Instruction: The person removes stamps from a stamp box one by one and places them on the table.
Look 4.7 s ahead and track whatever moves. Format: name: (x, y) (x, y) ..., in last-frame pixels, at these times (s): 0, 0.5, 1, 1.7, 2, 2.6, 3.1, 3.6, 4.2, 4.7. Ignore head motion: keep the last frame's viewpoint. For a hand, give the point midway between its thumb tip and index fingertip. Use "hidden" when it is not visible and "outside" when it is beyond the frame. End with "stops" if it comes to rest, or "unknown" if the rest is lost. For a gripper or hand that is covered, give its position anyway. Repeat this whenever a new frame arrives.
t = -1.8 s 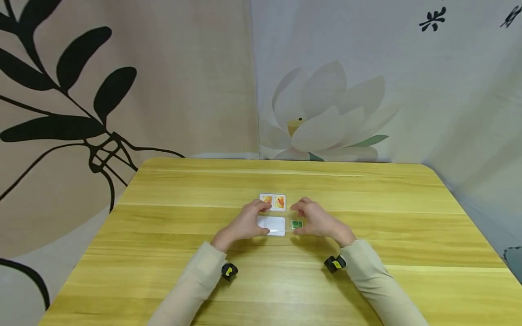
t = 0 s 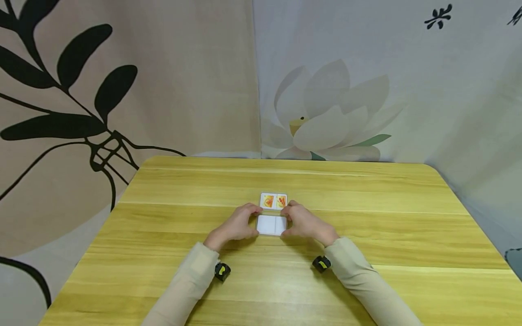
left hand: (256, 222) (256, 223) (256, 222) (250, 203) (253, 200) (258, 199) stops
right hand: (276, 227) (276, 228) (276, 228) (278, 206) (278, 202) (277, 200) (276, 201) (275, 202) (275, 201) (278, 199)

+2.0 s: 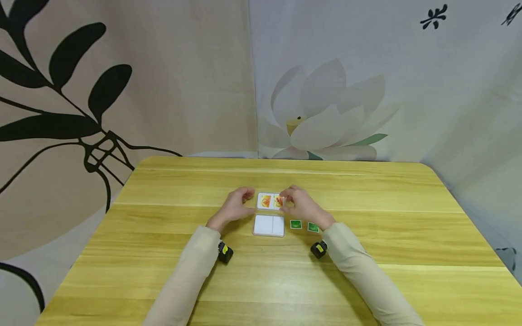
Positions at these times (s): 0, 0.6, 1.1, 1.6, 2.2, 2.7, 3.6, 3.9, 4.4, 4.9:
clear plastic box lid: (271, 201) (271, 201) (271, 200) (271, 201) (271, 200) (272, 200) (280, 198) (285, 198) (293, 198) (302, 198)
right hand: (276, 202) (275, 200) (273, 201) (272, 202) (272, 201) (275, 199) (286, 199) (290, 199) (298, 199) (307, 198)

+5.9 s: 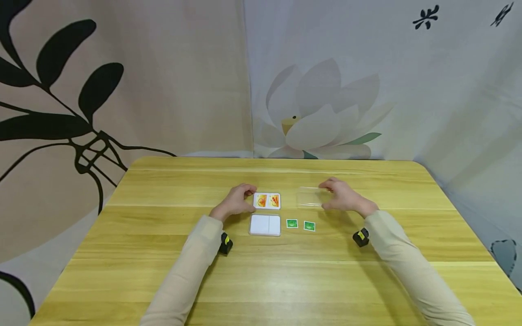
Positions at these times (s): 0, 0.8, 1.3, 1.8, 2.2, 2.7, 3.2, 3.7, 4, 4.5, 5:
clear plastic box lid: (312, 197) (328, 199) (331, 201) stops
right hand: (316, 196) (331, 199) (334, 202) (335, 202) (335, 203) (328, 197) (314, 193) (299, 191) (292, 191) (280, 193) (275, 194)

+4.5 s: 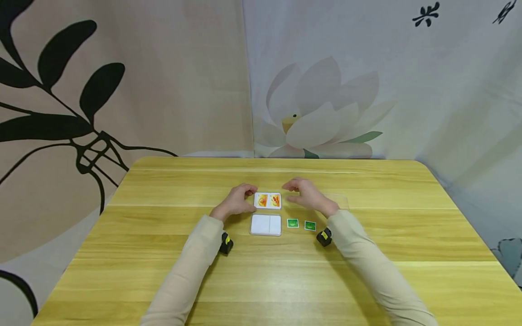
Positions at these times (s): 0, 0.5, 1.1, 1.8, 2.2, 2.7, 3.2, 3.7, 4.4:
orange and yellow stamp: (275, 200) (275, 200) (275, 200) (276, 201) (275, 201) (275, 200) (276, 199) (281, 199) (292, 199)
right hand: (279, 193) (275, 193) (272, 195) (273, 198) (272, 197) (273, 197) (274, 194) (279, 194) (291, 193)

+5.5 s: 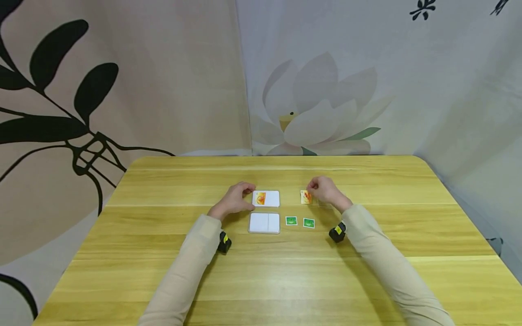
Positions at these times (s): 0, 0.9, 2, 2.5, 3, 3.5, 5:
right hand: (304, 190) (305, 193) (298, 190) (286, 189) (274, 189) (265, 190) (258, 195)

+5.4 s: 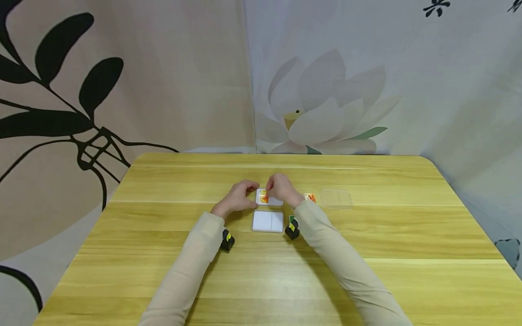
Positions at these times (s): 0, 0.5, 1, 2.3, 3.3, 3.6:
orange and yellow stamp: (263, 197) (265, 195) (268, 194) (286, 194) (296, 195) (296, 195)
right hand: (262, 193) (265, 191) (268, 189) (285, 187) (293, 190) (293, 190)

